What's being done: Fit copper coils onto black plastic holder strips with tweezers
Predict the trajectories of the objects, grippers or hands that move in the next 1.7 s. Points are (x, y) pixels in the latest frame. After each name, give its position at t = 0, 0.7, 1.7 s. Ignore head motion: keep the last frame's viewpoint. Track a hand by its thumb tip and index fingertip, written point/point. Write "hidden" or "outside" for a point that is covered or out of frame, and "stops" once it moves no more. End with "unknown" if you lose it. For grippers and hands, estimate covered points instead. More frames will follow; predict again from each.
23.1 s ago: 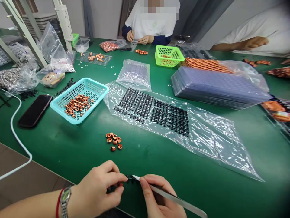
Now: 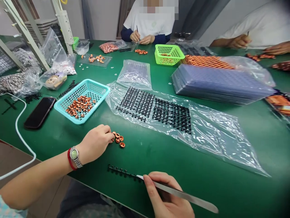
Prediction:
copper coil: (112, 139) hidden (120, 174)
left hand: (111, 137)/(113, 141) (117, 175)/(124, 176) (118, 173)/(121, 177)

